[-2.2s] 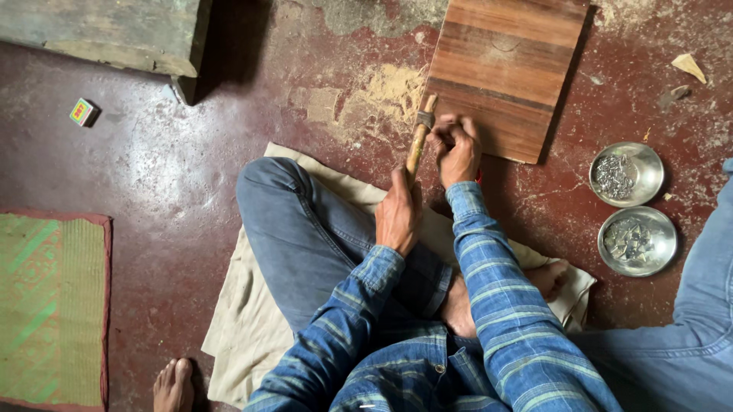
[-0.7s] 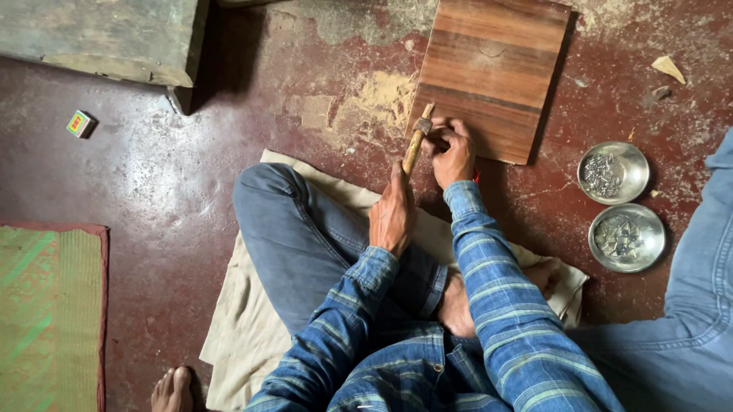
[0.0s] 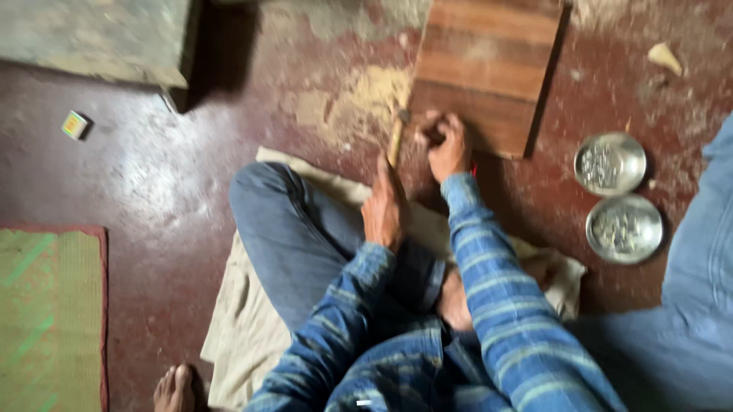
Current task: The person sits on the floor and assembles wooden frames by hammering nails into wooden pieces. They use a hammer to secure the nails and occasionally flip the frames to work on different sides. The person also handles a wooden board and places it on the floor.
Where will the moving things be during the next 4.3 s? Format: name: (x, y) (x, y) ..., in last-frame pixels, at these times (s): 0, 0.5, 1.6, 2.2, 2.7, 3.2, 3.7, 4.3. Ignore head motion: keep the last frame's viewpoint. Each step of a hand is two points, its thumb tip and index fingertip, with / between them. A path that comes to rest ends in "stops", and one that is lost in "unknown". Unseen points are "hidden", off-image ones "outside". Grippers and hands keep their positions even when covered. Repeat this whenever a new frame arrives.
small hammer with wooden handle: (396, 138) (416, 141) (415, 145) (396, 135) (371, 147) (361, 150) (356, 146) (360, 152)
left hand: (396, 186)/(380, 154) (412, 192)/(396, 158) (412, 194)/(398, 158) (401, 186)/(383, 152) (389, 177)/(359, 149) (377, 172)/(353, 153) (389, 163)/(379, 139) (403, 150)/(397, 138)
right hand: (434, 145)/(426, 132) (434, 135)/(446, 127) (432, 137)/(441, 129) (435, 143)/(438, 130) (592, 155)/(601, 157) (615, 170)/(623, 168) (534, 178)/(538, 168) (528, 180)/(526, 172)

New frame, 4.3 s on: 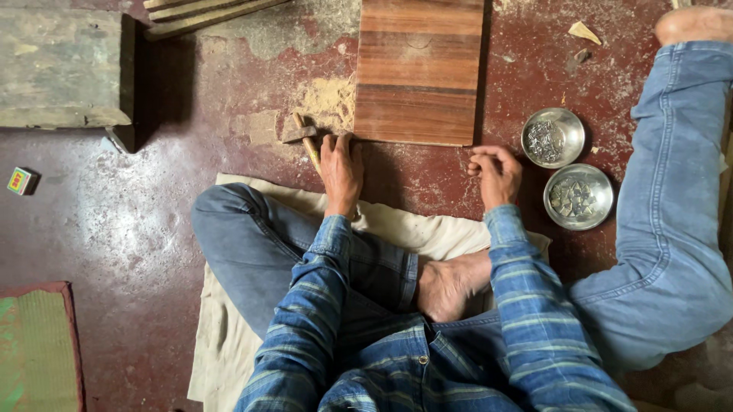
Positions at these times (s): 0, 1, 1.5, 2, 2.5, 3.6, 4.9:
left hand: (355, 145)/(348, 135) (355, 143)/(348, 134) (355, 142)/(351, 136) (354, 142)/(351, 136) (351, 141)/(349, 136) (435, 165)/(445, 144) (423, 169)/(434, 128)
right hand: (479, 155)/(476, 148) (470, 152)/(474, 143) (461, 149)/(472, 142) (460, 149)/(473, 142) (460, 150)/(472, 142) (466, 148)/(475, 140) (450, 139)/(457, 137)

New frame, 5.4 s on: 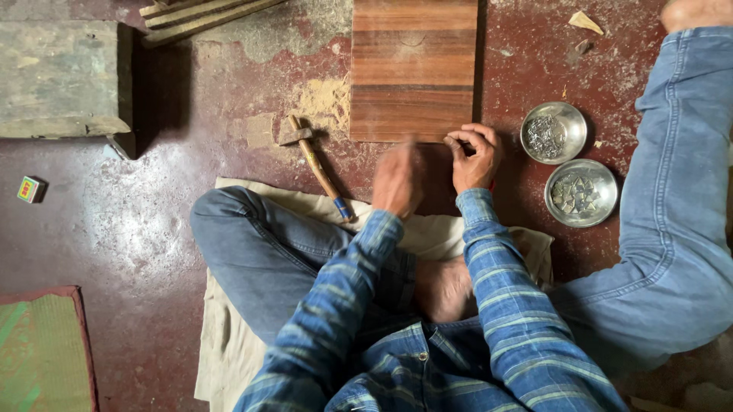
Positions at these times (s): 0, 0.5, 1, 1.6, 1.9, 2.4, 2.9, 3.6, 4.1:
small hammer with wooden handle: (315, 162) (319, 156) (445, 150) (443, 152) (442, 155) (433, 146) (442, 159) (443, 162) (415, 156)
left hand: (405, 162)/(409, 129) (342, 178)/(332, 175) (439, 193)/(424, 167) (434, 195)/(419, 166) (433, 197)/(417, 168) (433, 195)/(416, 167) (434, 195)/(420, 171) (435, 194)/(419, 163) (416, 195)/(401, 175)
right hand: (445, 136)/(453, 136) (446, 138)/(453, 135) (457, 145)/(463, 138) (452, 146)/(459, 144) (453, 147)/(465, 139) (448, 148)/(458, 145) (465, 148)/(473, 138) (460, 146)/(466, 139) (462, 151)/(470, 143)

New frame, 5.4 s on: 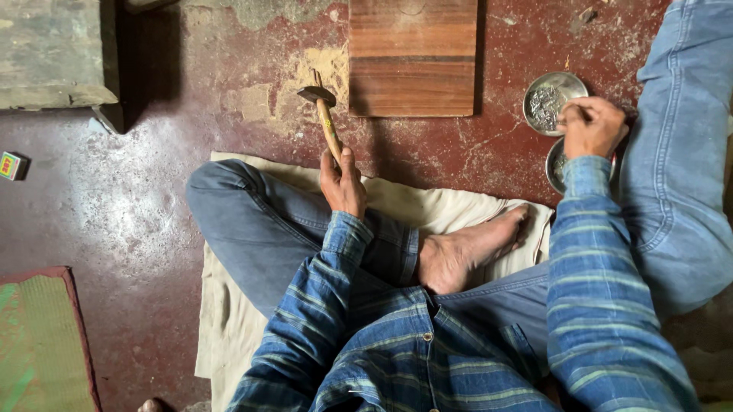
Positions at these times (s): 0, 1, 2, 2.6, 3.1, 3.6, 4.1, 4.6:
small hammer with wooden handle: (329, 126) (319, 123) (396, 114) (399, 120) (403, 120) (384, 113) (396, 123) (393, 116)
left hand: (346, 149)/(348, 152) (341, 146)/(343, 150) (401, 160)/(386, 143) (403, 166)/(388, 149) (404, 166)/(385, 143) (393, 163)/(381, 151) (397, 165)/(386, 159) (395, 169)/(388, 162)
right hand: (569, 105)/(569, 101) (418, 107)/(424, 99) (411, 112)/(417, 109) (411, 115)/(421, 96) (416, 108)/(427, 100) (408, 112)/(414, 110) (431, 115)/(434, 108) (429, 115)/(440, 110)

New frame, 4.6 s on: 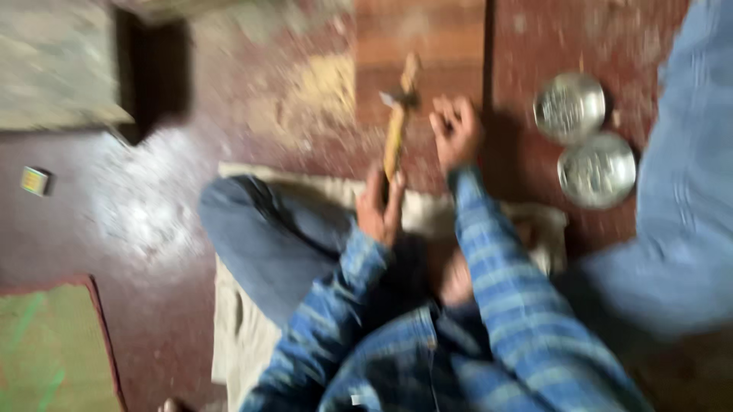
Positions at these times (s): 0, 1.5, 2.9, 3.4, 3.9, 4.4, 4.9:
small hammer with wooden handle: (395, 132) (289, 106) stops
wooden frame with brown woodgrain backing board: (419, 51) (413, 59) outside outside stops
left hand: (400, 181)/(393, 173) (370, 119)/(346, 116) (335, 67)/(323, 34) outside outside outside (297, 28)/(314, 34)
right hand: (434, 124)/(445, 119) (456, 132)/(474, 118) outside (443, 147)/(444, 132) (419, 152)/(416, 147) (417, 152)/(414, 150) (461, 132)/(469, 111)

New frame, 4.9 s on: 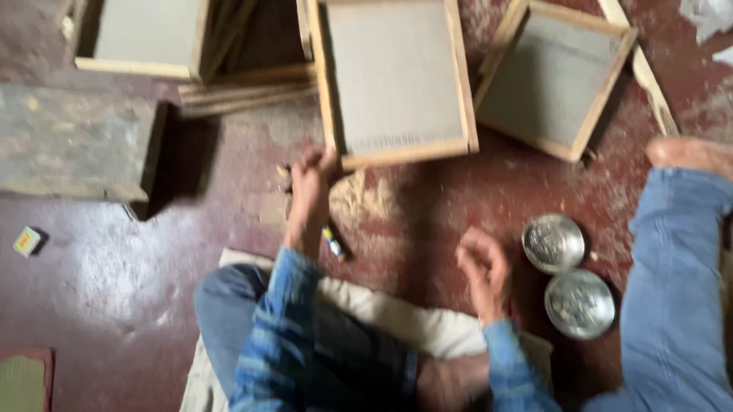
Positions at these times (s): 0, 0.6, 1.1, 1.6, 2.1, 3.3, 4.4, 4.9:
wooden frame with grey printed panel: (392, 76) (404, 197) (404, 194) (407, 188) (412, 177) (419, 184) stops
left hand: (327, 149)/(340, 153) (353, 244)/(347, 241) (357, 264)/(360, 259) (350, 265)/(361, 247) (358, 251)/(363, 238) (375, 250)/(372, 243) stops
right hand: (462, 251)/(469, 233) (449, 267)/(456, 247) (454, 261)/(456, 246) (467, 260)/(452, 249) (470, 245)/(462, 235) (459, 251)/(466, 240) (458, 254)/(464, 240) (463, 256)/(462, 241)

